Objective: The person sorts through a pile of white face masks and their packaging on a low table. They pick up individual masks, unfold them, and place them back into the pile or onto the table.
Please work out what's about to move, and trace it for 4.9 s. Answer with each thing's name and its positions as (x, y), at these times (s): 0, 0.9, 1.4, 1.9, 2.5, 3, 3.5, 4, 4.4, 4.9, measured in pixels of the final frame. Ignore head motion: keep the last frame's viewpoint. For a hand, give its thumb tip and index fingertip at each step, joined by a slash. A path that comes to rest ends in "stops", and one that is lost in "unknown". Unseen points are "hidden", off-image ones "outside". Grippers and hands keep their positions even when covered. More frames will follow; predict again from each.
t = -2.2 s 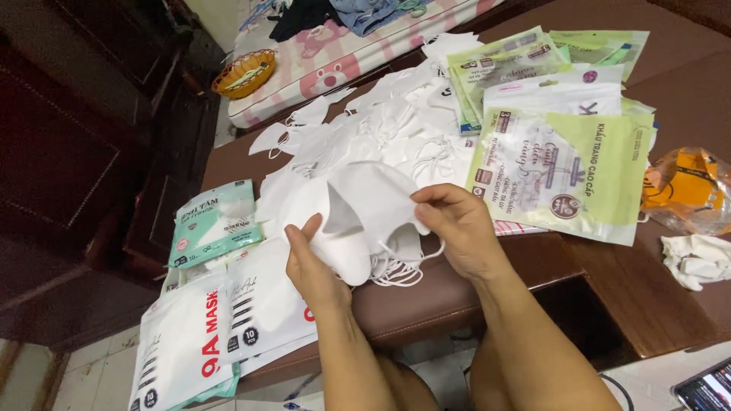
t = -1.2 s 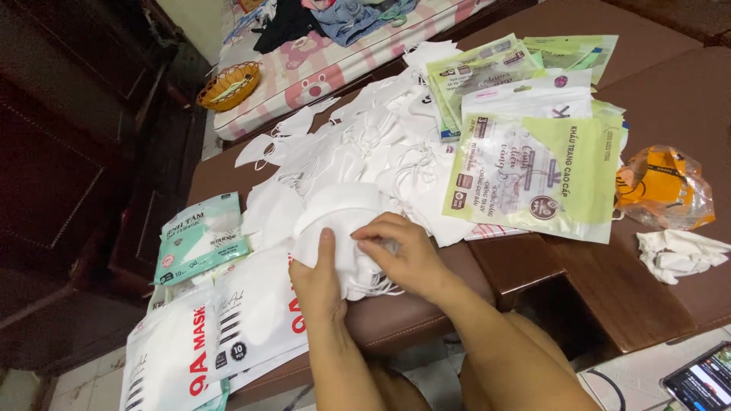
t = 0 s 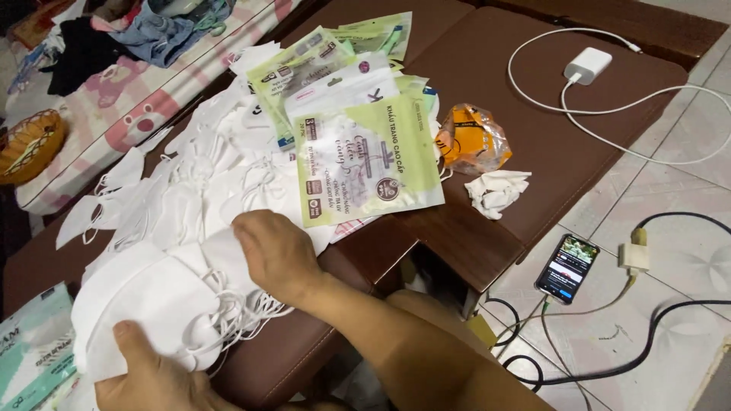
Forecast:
stack of white face masks: (154, 311) (150, 303) (145, 309) (187, 311) (149, 318) (147, 310) (198, 299) (197, 294) (205, 295) (211, 294)
white face mask: hidden hidden (242, 294) (235, 279) hidden hidden hidden hidden hidden hidden
white face mask: hidden hidden hidden hidden hidden (213, 257) (221, 276) (205, 288) (210, 293) (217, 289)
left hand: (127, 318)/(102, 306) (110, 333)/(112, 315) (103, 342)/(94, 363) (137, 308)/(150, 318) (99, 345)/(92, 360) (101, 346)/(111, 315) (173, 301)/(152, 309) (138, 309)/(165, 298) (154, 303)/(178, 306) (135, 309)/(166, 308)
right hand: (244, 233)/(239, 227) (227, 257)/(221, 229) (229, 262)/(237, 257) (241, 239)/(247, 224) (229, 275)/(216, 243) (230, 237)/(231, 238) (241, 220)/(238, 214) (230, 246)/(221, 238) (227, 244)/(220, 235) (235, 232)/(235, 236)

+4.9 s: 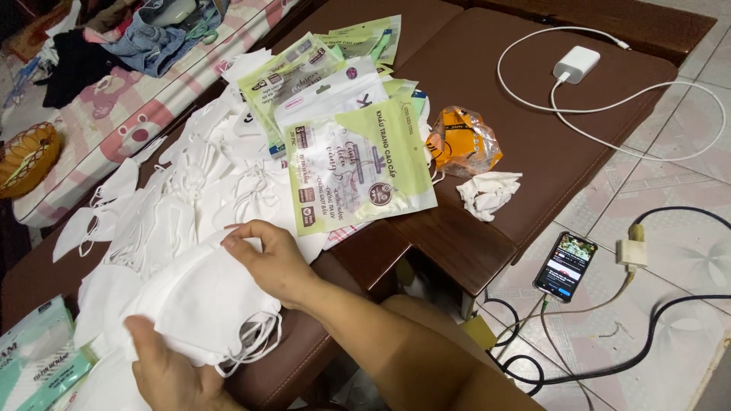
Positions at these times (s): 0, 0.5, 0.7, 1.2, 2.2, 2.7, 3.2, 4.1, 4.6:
stack of white face masks: (206, 303) (196, 292) (117, 327) (100, 349) (91, 344) (130, 340) (151, 332) (137, 334) (139, 330)
white face mask: hidden hidden (245, 293) (245, 293) (235, 280) (227, 265) (212, 294) (187, 303) (188, 299)
left hand: (128, 321)/(161, 318) (187, 307)/(164, 297) (113, 339)/(110, 327) (93, 356)/(99, 360) (88, 355)/(89, 358) (137, 336)/(43, 360) (141, 325)/(43, 363) (137, 336)/(29, 367) (141, 340)/(126, 323)
right hand: (228, 239)/(228, 243) (235, 233)/(231, 224) (229, 258)/(223, 245) (244, 298)/(227, 265) (231, 277)/(233, 263) (235, 231)/(240, 225) (210, 265)/(216, 260) (218, 268)/(218, 257) (242, 286)/(225, 255)

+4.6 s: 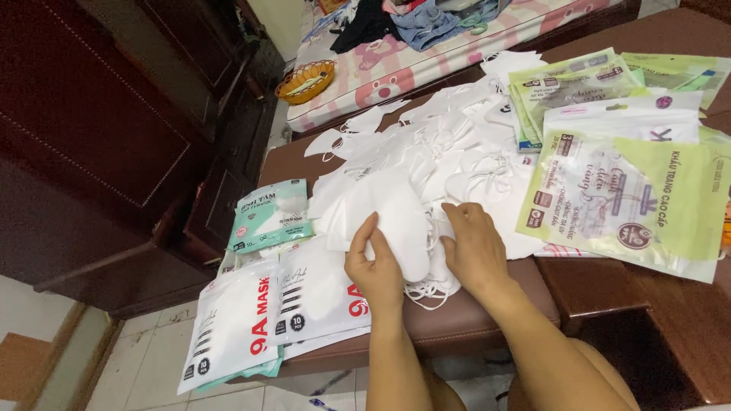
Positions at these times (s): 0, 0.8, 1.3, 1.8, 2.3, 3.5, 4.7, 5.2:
stack of white face masks: (379, 226) (412, 236) (370, 225) stops
white face mask: (440, 253) (424, 238) hidden hidden hidden hidden hidden hidden
white face mask: hidden hidden (427, 244) (434, 232) (452, 211) hidden hidden hidden
left hand: (376, 234)/(374, 217) (401, 222)/(406, 225) (347, 229)/(342, 224) (347, 231)/(341, 226) (353, 230)/(346, 225) (341, 225)/(342, 223) stops
right hand: (449, 239)/(448, 208) (462, 207)/(462, 203) (428, 245)/(433, 214) (439, 229)/(444, 219) (469, 197)/(473, 198) (430, 264)/(432, 229) (430, 250)/(444, 214) (425, 260)/(435, 226)

